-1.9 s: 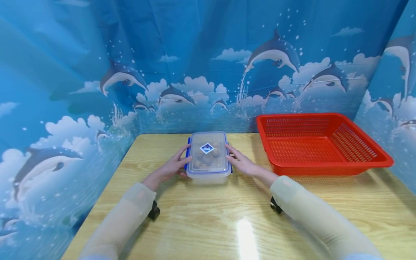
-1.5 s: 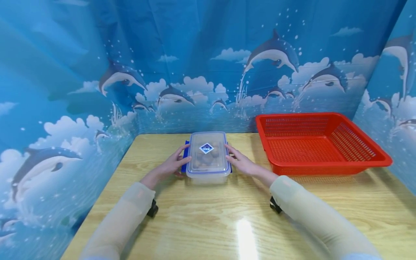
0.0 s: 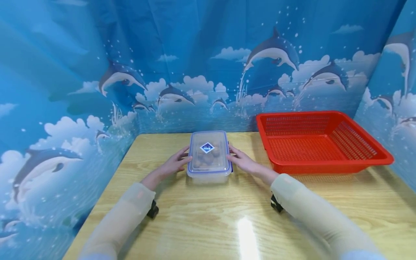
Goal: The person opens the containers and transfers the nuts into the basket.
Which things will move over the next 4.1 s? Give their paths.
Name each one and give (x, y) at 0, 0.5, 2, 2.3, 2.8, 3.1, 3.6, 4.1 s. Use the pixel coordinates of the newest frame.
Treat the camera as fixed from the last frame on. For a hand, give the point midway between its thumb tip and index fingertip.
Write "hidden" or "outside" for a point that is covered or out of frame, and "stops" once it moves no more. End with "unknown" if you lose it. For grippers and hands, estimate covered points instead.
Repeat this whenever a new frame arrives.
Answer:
clear plastic lid with blue seal: (209, 152) (209, 151) (207, 141) (207, 135) (209, 129) (209, 129) (208, 130) (210, 136)
left hand: (191, 151) (191, 150) (184, 140) (184, 135) (186, 130) (187, 130) (185, 133) (186, 135)
right hand: (226, 150) (226, 149) (227, 138) (228, 133) (231, 128) (233, 129) stops

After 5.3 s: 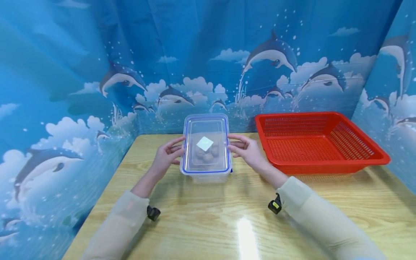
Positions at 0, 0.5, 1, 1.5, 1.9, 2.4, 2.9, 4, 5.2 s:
clear plastic lid with blue seal: (206, 144) (190, 149) (172, 154) (161, 159) (152, 165) (148, 175) (149, 182) (160, 180) (160, 180)
left hand: (184, 143) (168, 148) (152, 152) (137, 159) (127, 165) (126, 175) (129, 184) (126, 180) (177, 146)
right hand: (227, 141) (210, 148) (190, 154) (174, 159) (163, 165) (161, 175) (164, 185) (158, 182) (206, 154)

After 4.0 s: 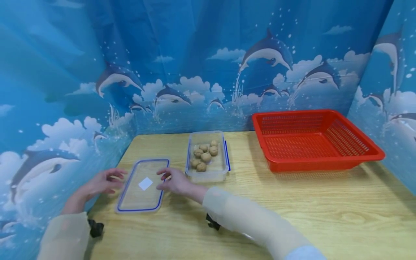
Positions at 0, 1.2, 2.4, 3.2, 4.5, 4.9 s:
walnut: (201, 167) (201, 167) (201, 167) (201, 168) (215, 156) (236, 143)
left hand: (124, 180) (175, 146) (190, 149) stops
right hand: (156, 181) (204, 153) (202, 164) (199, 168) (214, 157) (236, 145)

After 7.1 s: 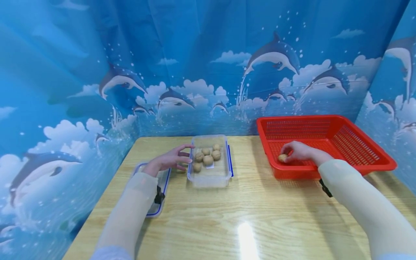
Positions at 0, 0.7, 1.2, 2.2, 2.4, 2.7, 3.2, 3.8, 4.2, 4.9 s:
right hand: (281, 159) (278, 143) (258, 135) (212, 150) (207, 156) (202, 159) (198, 164) stops

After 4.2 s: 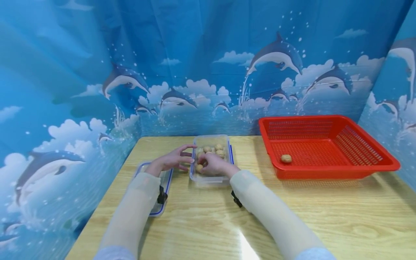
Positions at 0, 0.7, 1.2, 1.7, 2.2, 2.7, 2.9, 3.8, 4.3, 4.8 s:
walnut: (200, 168) (201, 166) (208, 157) (225, 149) (254, 140) (287, 136) (290, 137) (301, 149) (299, 158) (299, 158)
right hand: (198, 168) (199, 166) (206, 157) (224, 150) (254, 142) (285, 137) (289, 138) (299, 150) (298, 158) (295, 152)

